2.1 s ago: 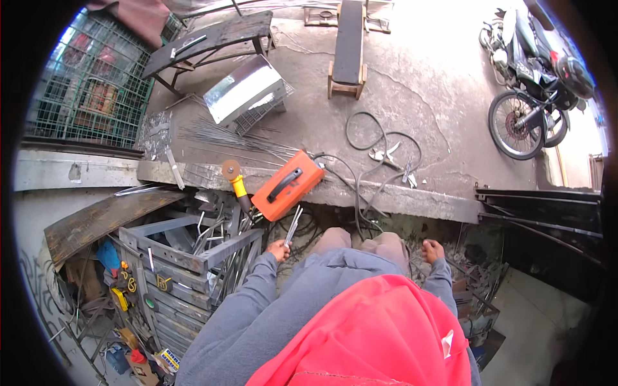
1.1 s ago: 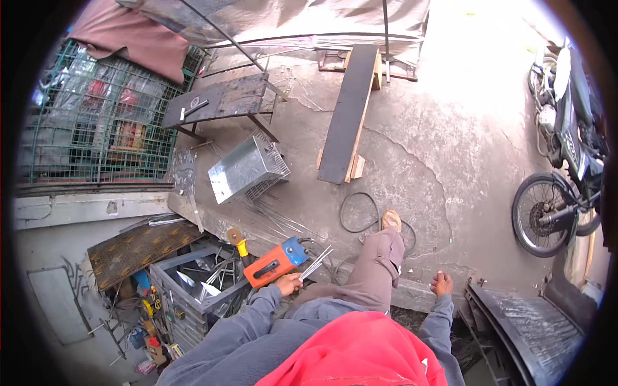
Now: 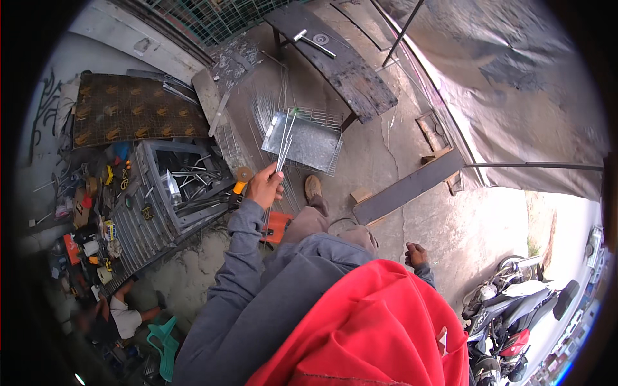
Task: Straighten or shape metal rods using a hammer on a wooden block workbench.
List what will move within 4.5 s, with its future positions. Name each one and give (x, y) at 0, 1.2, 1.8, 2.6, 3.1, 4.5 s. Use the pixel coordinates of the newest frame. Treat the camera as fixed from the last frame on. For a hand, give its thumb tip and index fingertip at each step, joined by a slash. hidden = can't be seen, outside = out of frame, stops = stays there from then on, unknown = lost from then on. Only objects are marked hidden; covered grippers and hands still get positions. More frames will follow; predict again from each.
bundle of thin metal rods: (280, 166) (378, 94) (368, 84) (353, 91) stops
steel hammer: (312, 43) (312, 43) (312, 43) (312, 43) (312, 43) (401, 57)
left hand: (281, 172)/(279, 162) (380, 98)/(372, 100) (369, 89)/(369, 81) (362, 92)/(359, 84) (370, 89)/(367, 85) (365, 94)/(360, 91)
right hand: (409, 241)/(408, 243) (432, 77)/(430, 82) (416, 81)/(412, 83) (391, 67)/(388, 68) (371, 61)/(368, 60) (395, 65)/(400, 71)

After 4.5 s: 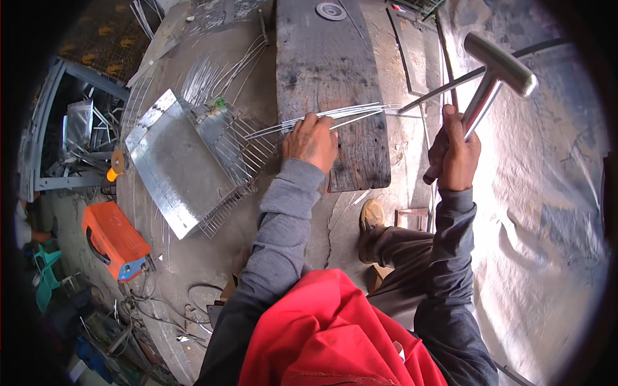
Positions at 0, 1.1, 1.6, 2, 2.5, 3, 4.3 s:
steel hammer: (483, 99) (519, 176) (504, 175) (486, 164) (463, 158) (450, 158) (415, 160)
single thin metal rod: (338, 125) (338, 131) (365, 142) (389, 165) (380, 162) (385, 156) (384, 158)
left hand: (336, 137)/(331, 126) (325, 139)/(322, 126) (366, 144)/(365, 135) (381, 157)/(390, 155) (375, 152)/(384, 149) stops
right hand: (444, 114)/(444, 134) (490, 161)/(483, 180) (476, 168)/(472, 188) (459, 164)/(459, 185) (437, 166)/(435, 183) (427, 170)/(424, 185) (400, 176)/(401, 191)

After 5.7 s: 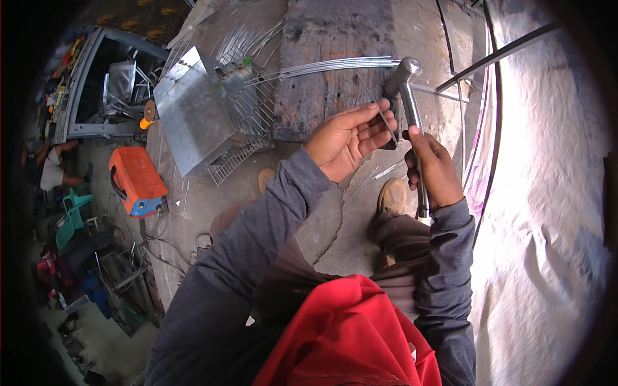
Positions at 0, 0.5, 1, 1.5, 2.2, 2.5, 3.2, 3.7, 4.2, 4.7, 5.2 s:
steel hammer: (410, 111) (412, 110) (411, 111) (412, 111) (409, 111) (410, 111) (411, 111) (414, 109) (422, 117) (401, 119) (405, 121)
single thin metal rod: (381, 113) (372, 93) (376, 96) (375, 99) (365, 67) (372, 64) (365, 60) (379, 147) (370, 153) stops
left hand: (369, 107)/(387, 106) (361, 89)/(378, 94) (363, 88)/(380, 95) (366, 90)/(378, 91) (365, 86)/(363, 79) (381, 95)/(383, 80) (360, 80)/(382, 64) (381, 166)/(387, 157) (375, 173)/(377, 169) stops
right hand: (414, 127)/(409, 153) (414, 129)/(405, 142) (413, 128)/(409, 150) (413, 129)/(410, 154) (407, 132)/(408, 155) (406, 132)/(406, 151) (407, 131)/(408, 151) (412, 126)/(408, 147) (411, 150)/(402, 165) (388, 157)/(387, 163) (392, 156)/(390, 159)

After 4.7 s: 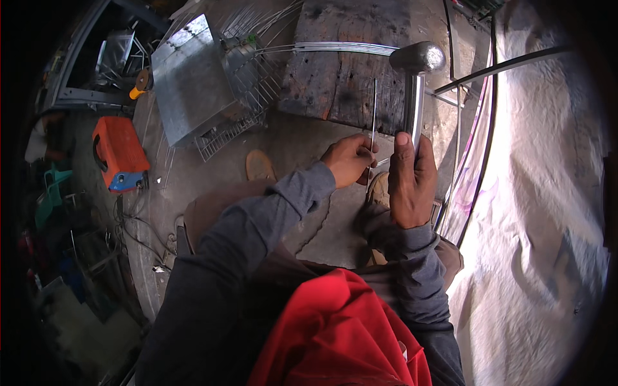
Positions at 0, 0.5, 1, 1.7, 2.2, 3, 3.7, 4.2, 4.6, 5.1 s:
steel hammer: (414, 104) (416, 108) (400, 111) (399, 108) (409, 104) stops
single thin metal rod: (373, 136) (373, 134) (373, 133) (368, 135) (385, 97) (393, 98) (386, 95) (389, 98) (389, 86) (389, 83)
left hand: (372, 155)/(375, 153) (374, 155)/(377, 154) (373, 157)/(377, 154) (373, 155)/(373, 153) (377, 96)/(396, 100) (377, 86)/(394, 90) (373, 91)/(388, 90) (372, 87)/(379, 86) (374, 80)/(380, 80) (374, 79)/(384, 80)
right hand: (399, 138)/(394, 146) (402, 139)/(396, 144) (397, 139)/(391, 151) (402, 135)/(401, 146) (411, 122)/(403, 144) stops

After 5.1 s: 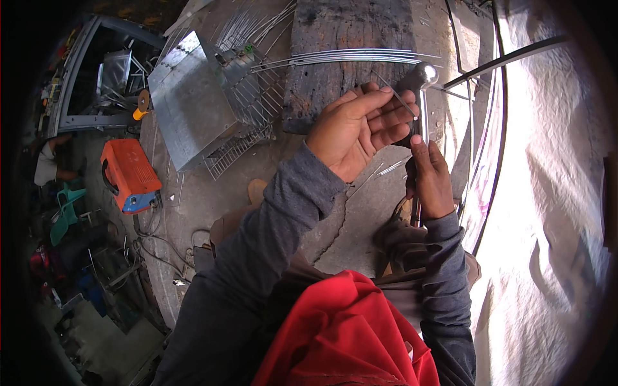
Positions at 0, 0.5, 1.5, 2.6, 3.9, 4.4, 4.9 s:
steel hammer: (423, 113) (423, 112) (412, 118) (407, 120) (421, 121) (420, 120) (409, 121)
single thin metal rod: (396, 95) (398, 97) (387, 135) (388, 141) (386, 134) (387, 129) (388, 126)
left hand: (379, 91)/(390, 92) (380, 92)/(393, 95) (392, 150)/(389, 156) (393, 152)/(392, 158) (394, 151)/(391, 156) (394, 161)/(389, 160) (393, 155)/(391, 156)
right hand: (418, 135)/(410, 156) (418, 135)/(413, 159) (413, 148)/(413, 164) (410, 153)/(410, 158) (420, 147)/(418, 166) (420, 145)/(416, 167) (411, 155)/(408, 161)

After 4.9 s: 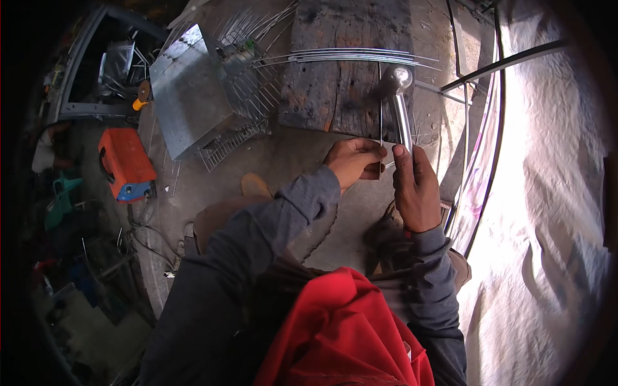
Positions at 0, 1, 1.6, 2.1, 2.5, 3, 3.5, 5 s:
steel hammer: (401, 118) (409, 114) (404, 110) (418, 116) (417, 110) (403, 117) (405, 113) (416, 115)
left hand: (384, 151)/(382, 153) (391, 159)/(385, 160) (390, 158)/(382, 161) (394, 164)/(388, 164) (387, 160)/(385, 158) (384, 159)/(384, 157) (385, 159)/(383, 157) (381, 158)/(381, 173)
right hand: (402, 150)/(399, 158) (410, 143)/(402, 160) (405, 138)/(399, 157) (419, 138)/(413, 162) (413, 143)/(408, 153) (402, 148)/(402, 152) (404, 144)/(400, 158) (414, 142)/(411, 160)

